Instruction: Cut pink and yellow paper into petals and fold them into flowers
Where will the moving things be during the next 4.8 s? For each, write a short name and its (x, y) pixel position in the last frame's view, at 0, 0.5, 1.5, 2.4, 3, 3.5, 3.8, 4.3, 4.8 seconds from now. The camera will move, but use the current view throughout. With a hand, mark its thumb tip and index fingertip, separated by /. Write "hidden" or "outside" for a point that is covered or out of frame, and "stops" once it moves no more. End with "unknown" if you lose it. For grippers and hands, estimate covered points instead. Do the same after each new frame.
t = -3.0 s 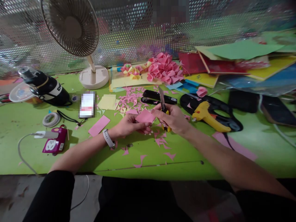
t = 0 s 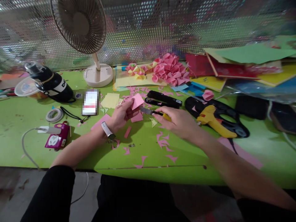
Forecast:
pink paper square: (137, 102) (136, 101) (138, 101) (142, 104) (142, 105) (147, 110) (135, 108) (132, 101) (133, 109)
yellow utility knife: (160, 115) (160, 113) (162, 112) (162, 112) (166, 111) (166, 107) (175, 106) (165, 115) (164, 116)
left hand: (133, 100)/(137, 102) (132, 100)/(135, 102) (140, 103)/(137, 107) (144, 109)/(143, 111) (145, 109)/(143, 111) (148, 113)/(146, 116) (136, 110)/(134, 112) (135, 104)/(130, 107) (137, 112)/(130, 113)
right hand: (154, 115)/(155, 116) (155, 114)/(156, 112) (155, 113)/(159, 110) (155, 112)/(159, 110) (156, 111)/(161, 110) (160, 107)/(163, 105) (162, 106)/(168, 103) (158, 117)/(164, 117) (157, 119)/(165, 117)

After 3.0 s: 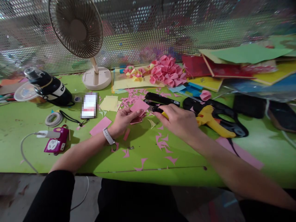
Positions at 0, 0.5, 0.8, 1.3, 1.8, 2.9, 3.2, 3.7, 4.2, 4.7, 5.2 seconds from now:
pink paper square: (140, 107) (145, 112) (133, 111) (129, 104) (129, 113) (134, 112) stops
yellow utility knife: (163, 113) (163, 109) (172, 107) (163, 117) (161, 118) (161, 115) (162, 115) (163, 115) (175, 114) stops
yellow paper piece: (110, 103) (110, 103) (110, 103) (110, 103) (110, 103) (110, 103) (111, 103) (110, 103) (147, 114) (145, 115) (142, 116)
left hand: (143, 111)/(141, 114) (146, 115)/(145, 118) (134, 112)/(132, 115) (133, 106)/(129, 109) (135, 115)/(128, 115) (112, 111)/(107, 107) (111, 110)/(106, 104) (105, 103)/(106, 104) (136, 122)/(141, 120) (141, 114)/(143, 118) (145, 121)/(144, 113)
right hand: (154, 113)/(159, 112) (158, 109)/(161, 107) (159, 108)/(165, 105) (157, 119)/(163, 118) (156, 120)/(164, 119) (157, 117)/(163, 117) (158, 117)/(164, 118) (158, 117)/(164, 118) (151, 123)/(142, 120) (152, 126)/(146, 124) (148, 125)/(148, 125)

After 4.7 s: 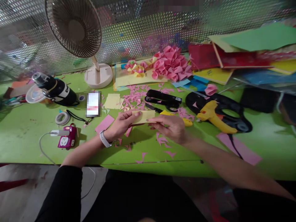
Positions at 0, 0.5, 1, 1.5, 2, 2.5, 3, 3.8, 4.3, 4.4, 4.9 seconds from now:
left hand: (141, 114)/(144, 117) (145, 121)/(145, 112) (144, 121)/(144, 117) (144, 121)/(143, 117) (144, 120)/(144, 118) (145, 123)/(144, 120) (145, 124)/(145, 118) (144, 122)/(143, 115) (145, 126)/(144, 117) (144, 124)/(142, 116) (136, 117)/(138, 107)
right hand: (151, 125)/(146, 124) (148, 123)/(149, 124) (146, 122)/(147, 123) (145, 123)/(148, 122) (145, 123)/(148, 122) (144, 123)/(151, 125) (146, 125)/(147, 124) (151, 124)/(153, 126) (149, 127)/(152, 128) (150, 124)/(153, 126) (153, 123)/(156, 125)

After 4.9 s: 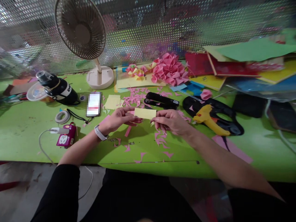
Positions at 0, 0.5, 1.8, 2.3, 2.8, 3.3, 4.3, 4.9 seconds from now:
yellow paper piece: (145, 113) (144, 111) (142, 121) (142, 118) (144, 120) (144, 120) (147, 126) (144, 125)
left hand: (136, 117)/(137, 108) (135, 114)/(137, 104) (143, 119)/(138, 123) (144, 123)/(140, 124) (145, 126)/(146, 126) (145, 125)/(147, 126) (147, 129)/(145, 131) (149, 133)/(147, 135)
right hand: (152, 123)/(155, 125) (152, 122)/(153, 124) (149, 126)/(142, 126) (146, 125)/(144, 125) (145, 122)/(148, 124) (145, 122)/(148, 124) (146, 123)/(151, 128) (144, 126)/(149, 131)

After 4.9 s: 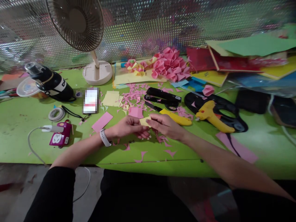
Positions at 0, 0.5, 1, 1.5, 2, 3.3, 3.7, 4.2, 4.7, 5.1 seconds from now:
yellow paper piece: (145, 121) (144, 120) (144, 118) (141, 113) (138, 110) (133, 104) (135, 97) (141, 97) stops
black scissors: (165, 104) (165, 104) (165, 104) (165, 104) (165, 104) (172, 98) (157, 107) (156, 109) stops
black stapler: (164, 96) (164, 96) (164, 96) (164, 96) (164, 86) (163, 82) stops
left hand: (150, 130)/(148, 132) (147, 128)/(144, 131) (141, 122)/(138, 125) (141, 113)/(138, 117) (137, 110)/(136, 114) (134, 104)/(131, 107) (136, 99)/(132, 103) (142, 100)/(139, 104) stops
right hand: (144, 122)/(150, 128) (145, 125)/(147, 129) (144, 123)/(146, 126) (155, 107)/(155, 108) (167, 90)/(165, 85) (174, 106)/(175, 102) (158, 115)/(160, 115) (153, 121)/(156, 119) stops

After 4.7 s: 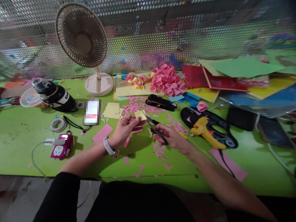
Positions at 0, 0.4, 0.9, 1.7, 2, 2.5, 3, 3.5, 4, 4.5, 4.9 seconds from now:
yellow paper piece: (141, 115) (141, 116) (141, 117) (140, 117) (141, 118) (141, 119) stops
black scissors: (154, 127) (154, 127) (154, 127) (153, 127) (154, 128) (154, 128) (154, 128) (154, 127) (154, 127) (155, 128) (161, 123)
right hand: (152, 138)/(154, 135) (152, 137)/(154, 135) (151, 137)/(154, 136) (152, 137)/(156, 137) (151, 137)/(155, 138) (152, 138)/(157, 138) (153, 137)/(157, 137) (153, 138)/(156, 137) (153, 138)/(157, 138) (154, 137)/(158, 138) (159, 131)/(162, 132)

